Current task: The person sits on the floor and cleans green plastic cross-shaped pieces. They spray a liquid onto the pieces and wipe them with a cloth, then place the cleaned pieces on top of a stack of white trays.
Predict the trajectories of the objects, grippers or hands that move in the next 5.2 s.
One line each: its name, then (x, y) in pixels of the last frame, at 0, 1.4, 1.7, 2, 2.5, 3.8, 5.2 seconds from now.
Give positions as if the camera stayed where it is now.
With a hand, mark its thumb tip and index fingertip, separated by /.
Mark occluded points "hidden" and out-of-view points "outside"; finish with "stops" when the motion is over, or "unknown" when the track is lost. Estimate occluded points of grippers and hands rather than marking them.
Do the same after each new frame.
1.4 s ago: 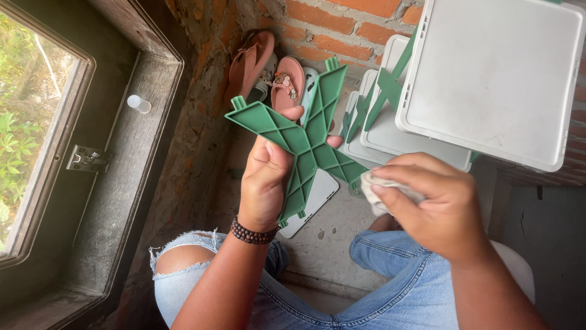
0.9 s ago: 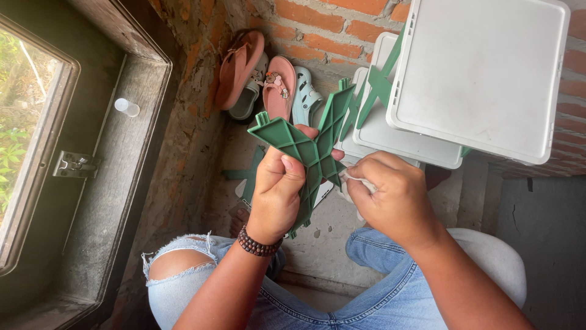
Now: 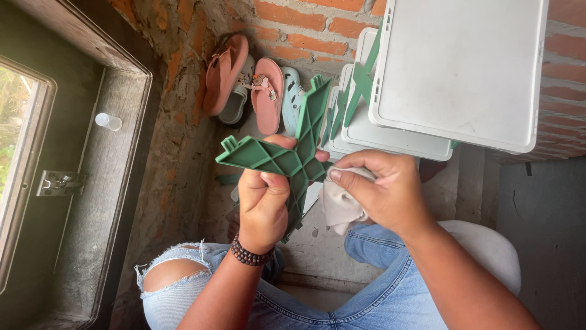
green plastic cross piece: (300, 163) (320, 173) (321, 173) (321, 173) (306, 166) (309, 172) (303, 169)
white cloth: (343, 200) (353, 193) (356, 197) (350, 200) (359, 197) (384, 207) (324, 233)
left hand: (275, 175)/(294, 145) (303, 185)/(320, 157) (313, 180)/(326, 159) (312, 180)/(325, 156) (283, 173)/(303, 146) (281, 174)/(307, 153) (277, 180)/(295, 147)
right hand: (336, 173)/(337, 168) (342, 177)/(343, 168) (345, 181)/(344, 174) (344, 176)/(350, 175) (349, 186)/(353, 178) (375, 182)/(376, 176) (315, 207)/(314, 202)

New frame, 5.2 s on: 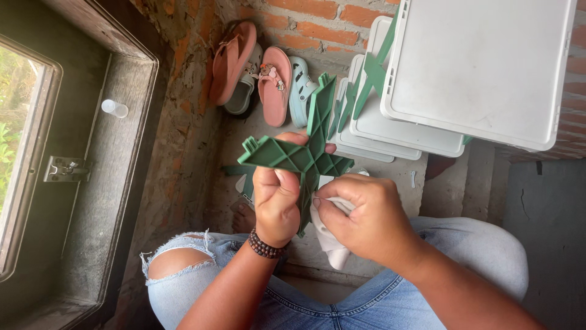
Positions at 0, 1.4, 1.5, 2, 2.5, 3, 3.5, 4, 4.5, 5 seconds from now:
green plastic cross piece: (310, 162) (312, 165) (310, 163) (313, 165) (311, 164) (317, 167) (325, 171) (327, 172) (323, 168) (308, 159)
white cloth: (331, 227) (326, 228) (319, 224) (337, 204) (330, 226) (338, 222) (340, 227) (340, 237) (345, 225) (426, 188)
left hand: (285, 173)/(303, 140) (295, 192)/(304, 146) (295, 191)/(303, 145) (286, 182)/(301, 146) (297, 190)/(304, 147) (308, 194)/(315, 151) (323, 201)/(326, 162) (325, 201)/(329, 161) (306, 194)/(317, 152) (265, 164)/(292, 131)
right hand: (322, 201)/(321, 196) (318, 206)/(340, 209) (318, 211)/(335, 220) (345, 187)/(365, 191) (318, 220)/(321, 217) (325, 208)/(328, 201) (330, 199)/(334, 199) (326, 212)/(326, 209) (334, 202)/(335, 203) (491, 128)/(475, 120)

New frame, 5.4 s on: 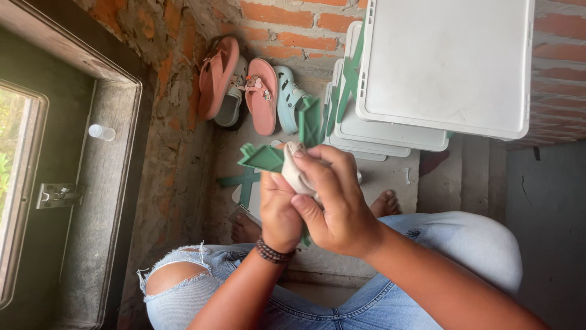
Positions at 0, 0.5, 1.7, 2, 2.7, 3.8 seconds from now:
green plastic cross piece: (302, 163) (285, 154) (216, 191) (212, 193) (206, 189) (202, 195)
white cloth: (297, 170) (358, 165) (328, 217) (318, 186) (314, 237) (271, 198)
left hand: (282, 174)/(296, 155) (248, 149)/(268, 127) (197, 150)/(212, 155) (193, 153)/(211, 156) (190, 163)/(198, 159) (171, 185)/(200, 152)
right hand: (297, 195)/(303, 158) (370, 130)/(377, 102) (316, 198)/(312, 179) (320, 170)/(323, 157) (309, 227)/(291, 211) (286, 187)/(281, 168)

